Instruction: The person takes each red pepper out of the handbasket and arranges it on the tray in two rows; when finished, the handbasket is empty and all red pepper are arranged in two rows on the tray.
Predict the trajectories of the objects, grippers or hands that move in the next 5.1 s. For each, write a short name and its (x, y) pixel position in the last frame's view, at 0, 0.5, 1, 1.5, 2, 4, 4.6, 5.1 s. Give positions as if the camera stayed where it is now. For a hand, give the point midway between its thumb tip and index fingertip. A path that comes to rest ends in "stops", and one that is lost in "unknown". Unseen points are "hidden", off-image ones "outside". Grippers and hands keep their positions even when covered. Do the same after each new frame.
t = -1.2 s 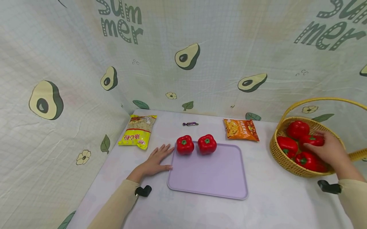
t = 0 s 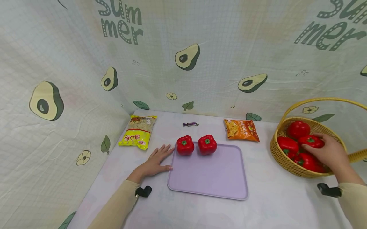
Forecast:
red bell pepper: (311, 143) (313, 142) (313, 140) (311, 140) (308, 140) (265, 149) (252, 150) (240, 149)
right hand: (317, 141) (320, 139) (321, 137) (319, 137) (316, 137) (269, 148) (255, 148) (242, 147)

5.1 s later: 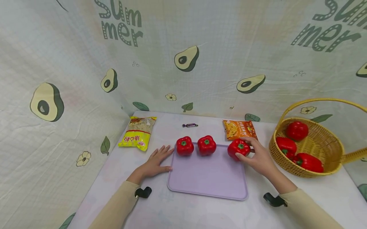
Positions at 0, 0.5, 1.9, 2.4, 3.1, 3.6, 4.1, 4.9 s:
red bell pepper: (239, 149) (232, 149) stops
right hand: (241, 147) (234, 147) (234, 146) (243, 148) (261, 150) (281, 151) (301, 147) (307, 158)

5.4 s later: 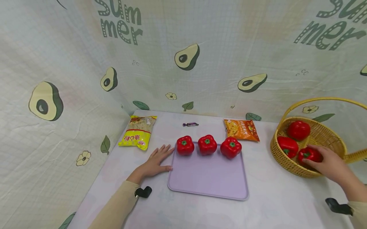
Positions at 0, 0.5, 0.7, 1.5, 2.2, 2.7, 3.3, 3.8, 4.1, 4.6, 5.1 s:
red bell pepper: (310, 157) (309, 156) (309, 155) (313, 152) (312, 152) (310, 152) (304, 151) (297, 152) (291, 153) (278, 157) (265, 160)
right hand: (313, 155) (314, 157) (314, 155) (316, 150) (317, 150) (315, 149) (309, 148) (300, 149) (293, 151) (279, 156) (266, 159)

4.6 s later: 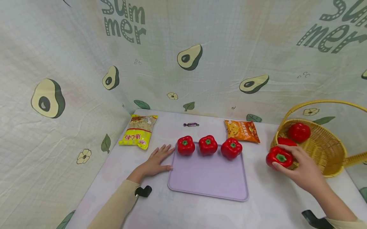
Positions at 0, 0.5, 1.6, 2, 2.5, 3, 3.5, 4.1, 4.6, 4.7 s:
red bell pepper: (279, 158) (267, 161) (244, 166) (231, 165) (217, 165) (205, 165) (194, 165) (186, 165) stops
right hand: (279, 157) (266, 160) (241, 166) (229, 166) (215, 167) (203, 166) (192, 166) (184, 166) (181, 167) (181, 167)

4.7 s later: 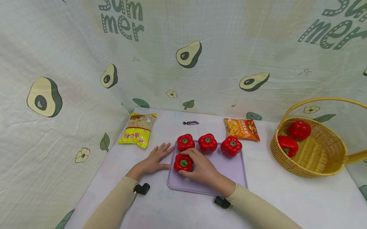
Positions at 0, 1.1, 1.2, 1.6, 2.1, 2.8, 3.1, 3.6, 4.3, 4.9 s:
right hand: (180, 166) (180, 166) (180, 167) (183, 166) (191, 166) (205, 167) (210, 167) (222, 166) (247, 159) (272, 152)

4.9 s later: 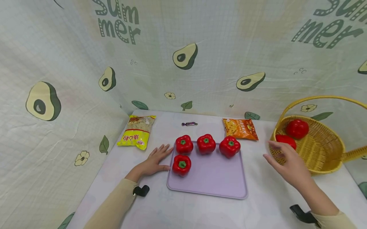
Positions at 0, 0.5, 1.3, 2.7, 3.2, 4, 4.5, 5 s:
red bell pepper: (286, 142) (286, 142) (286, 143) (293, 140) (294, 140) (298, 140) stops
right hand: (270, 151) (290, 146) (289, 142) (301, 141) (302, 140) stops

